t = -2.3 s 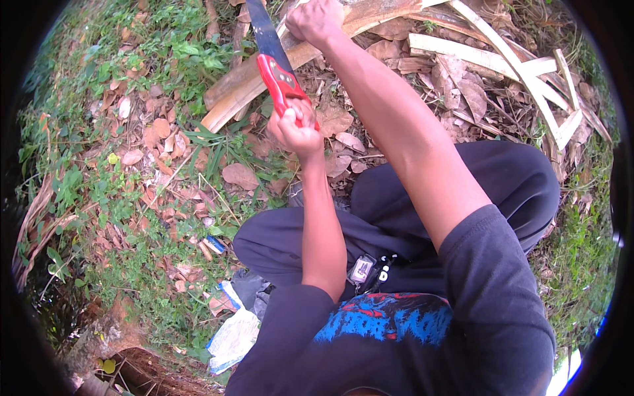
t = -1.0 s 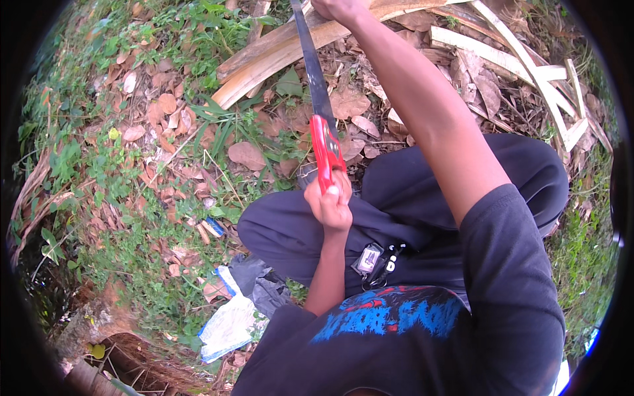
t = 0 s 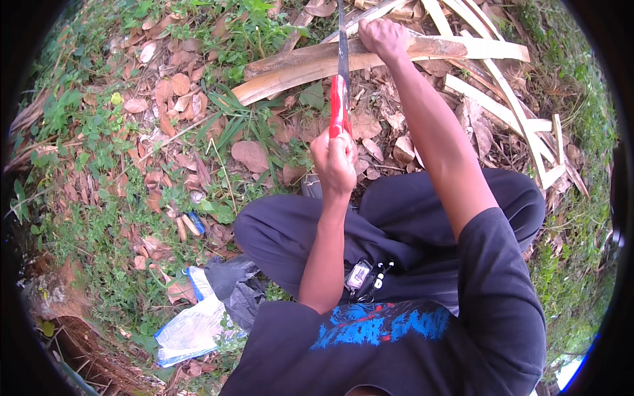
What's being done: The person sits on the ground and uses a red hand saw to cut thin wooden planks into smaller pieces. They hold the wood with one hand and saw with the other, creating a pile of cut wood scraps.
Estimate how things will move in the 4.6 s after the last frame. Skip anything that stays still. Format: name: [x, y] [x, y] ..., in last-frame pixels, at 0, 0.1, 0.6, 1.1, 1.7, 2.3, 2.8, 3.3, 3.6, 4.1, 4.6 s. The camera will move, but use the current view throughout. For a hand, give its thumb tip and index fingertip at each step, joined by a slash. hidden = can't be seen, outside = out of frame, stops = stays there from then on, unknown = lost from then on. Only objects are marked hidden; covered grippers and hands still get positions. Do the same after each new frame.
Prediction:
hand saw with red handle: [342, 74] [347, 84] [348, 74] [349, 87] [346, 98] [347, 101] [347, 91] [354, 94] [351, 62] [356, 106] [348, 102]
left hand: [343, 138]/[350, 153] [351, 152]/[358, 168] [366, 137]/[368, 152] [368, 159]/[371, 173] [356, 167]/[364, 177] [351, 170]/[356, 191] [349, 160]/[353, 178] [355, 162]/[359, 178] [352, 129]/[359, 147] [355, 179]/[360, 191] [329, 180]/[337, 192]
right hand: [366, 23]/[374, 33] [370, 21]/[377, 32] [370, 23]/[380, 31] [373, 25]/[381, 29] [373, 51]/[383, 40] [380, 30]/[397, 39] [381, 33]/[393, 41] [382, 32]/[393, 38] [379, 32]/[389, 41] [375, 31]/[379, 39] [375, 31]/[379, 39]

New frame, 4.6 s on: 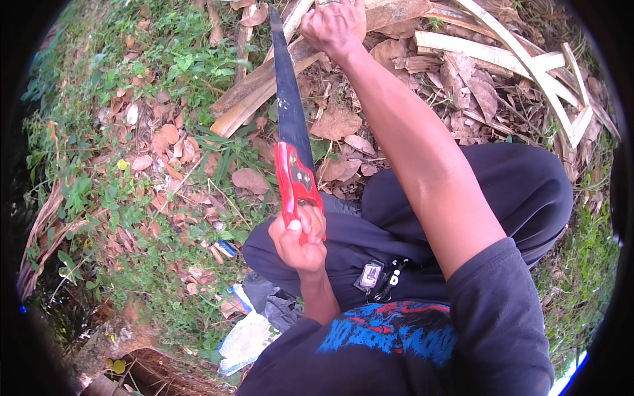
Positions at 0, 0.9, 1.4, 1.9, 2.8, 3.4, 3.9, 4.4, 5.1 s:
hand saw with red handle: [291, 124] [274, 70] [298, 162] [215, 216] [256, 186] [265, 179] [275, 172] [287, 120] [272, 141]
thick wooden plank with brown bark face: [305, 49] [307, 47] [310, 45] [317, 54] [322, 66] [324, 62] [325, 59] [326, 52] [322, 61]
left hand: [292, 214]/[306, 221] [287, 142]/[299, 153] [313, 253]/[324, 260] [261, 297]/[275, 293] [294, 251]/[304, 249] [299, 238]/[308, 238] [304, 229]/[312, 232] [305, 191]/[316, 197] [299, 216]/[310, 218]
right hand: [311, 17]/[322, 23] [316, 17]/[330, 23] [314, 9]/[332, 14] [305, 21]/[343, 30] [355, 62]/[342, 46] [332, 44]/[356, 47] [336, 41]/[351, 46] [341, 38]/[358, 45] [338, 43]/[358, 53]

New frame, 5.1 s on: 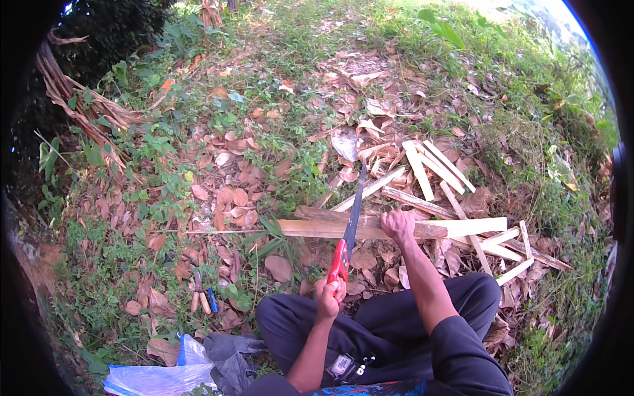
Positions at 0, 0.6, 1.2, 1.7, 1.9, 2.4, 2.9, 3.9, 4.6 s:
hand saw with red handle: [349, 236] [344, 242] [355, 244] [357, 250] [354, 234] [358, 246] [355, 263] [363, 234] [319, 270]
left hand: [335, 284]/[338, 291] [331, 289]/[334, 297] [341, 285]/[341, 293] [342, 293]/[344, 302] [335, 273]/[337, 284] [340, 288]/[340, 298] [339, 308]/[339, 317] [349, 268]/[349, 281] [281, 323]/[289, 330]
right hand: [387, 214]/[392, 225] [387, 212]/[393, 220] [385, 212]/[393, 219] [384, 211]/[387, 221] [384, 210]/[387, 222] [383, 212]/[387, 225] [384, 212]/[388, 224] [383, 212]/[386, 223] [383, 209]/[389, 211]

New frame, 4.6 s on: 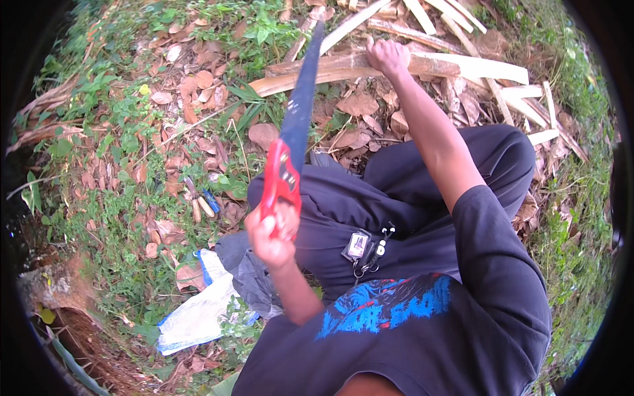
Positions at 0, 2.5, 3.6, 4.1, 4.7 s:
hand saw with red handle: [294, 131] [234, 129] [230, 130] [240, 124] [313, 91]
left hand: [265, 216]/[279, 221] [244, 193]/[255, 200] [250, 188]/[260, 196] [254, 187]/[264, 195] [320, 167]/[327, 174]
right hand: [366, 46]/[374, 49] [385, 81]/[375, 58] [383, 62]/[382, 44] [383, 64]/[385, 52] [373, 50]/[386, 58]

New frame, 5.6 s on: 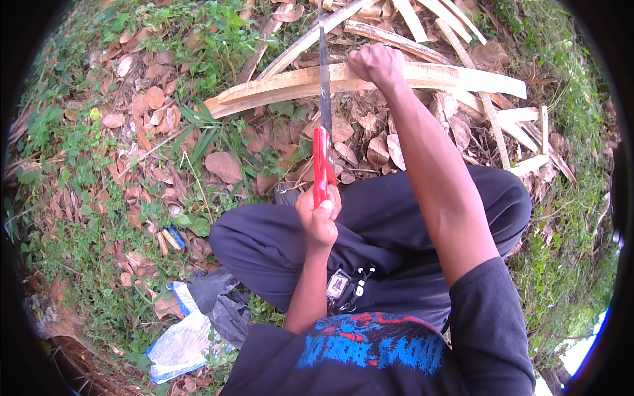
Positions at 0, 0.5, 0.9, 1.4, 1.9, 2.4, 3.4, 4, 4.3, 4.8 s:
hand saw with red handle: [325, 117] [328, 115] [329, 124] [329, 95] [327, 82] [321, 95] [325, 113] [330, 124] [331, 103] [323, 157]
thick wooden plank with brown bark face: [339, 73] [340, 73] [341, 73] [338, 71] [334, 64] [331, 67] [334, 61] [335, 63] [337, 62] [323, 68]
left hand: [327, 203]/[331, 207] [331, 191]/[335, 199] [326, 193]/[331, 201] [321, 170]/[329, 181] [314, 143]/[324, 157] [308, 155]/[318, 167] [315, 165]/[325, 174] [319, 174]/[329, 186] [317, 162]/[327, 171] [318, 234]/[323, 238]
right hand: [360, 54]/[368, 69] [361, 55]/[366, 67] [362, 52]/[368, 67] [356, 58]/[359, 66] [350, 51]/[354, 58] [347, 47]/[349, 54] [348, 46]/[353, 54] [350, 43]/[354, 51] [349, 46]/[354, 53] [352, 42]/[358, 53]

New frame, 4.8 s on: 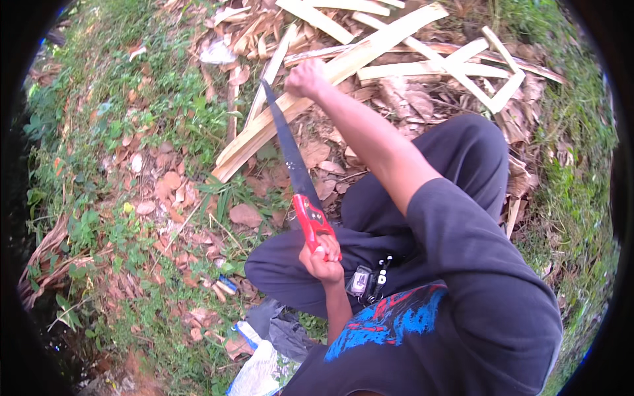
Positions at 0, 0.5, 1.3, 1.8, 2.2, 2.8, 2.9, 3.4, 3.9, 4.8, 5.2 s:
thick wooden plank with brown bark face: [284, 106] [297, 92] [299, 94] [304, 91] [297, 97] stops
left hand: [318, 242]/[325, 244] [311, 237]/[313, 243] [326, 236]/[328, 243] [329, 235]/[330, 242] [324, 241]/[325, 244] [311, 239]/[324, 246] [319, 243]/[327, 244] [314, 241]/[315, 231] [313, 240]/[317, 229] [321, 237]/[327, 232] [328, 235]/[333, 229]
right hand: [295, 74]/[306, 79] [322, 87]/[309, 73] [319, 92]/[309, 72] [319, 95]/[306, 73] [298, 91]/[306, 73] [293, 78]/[312, 84] [292, 77]/[311, 84] [293, 79]/[310, 85] stops

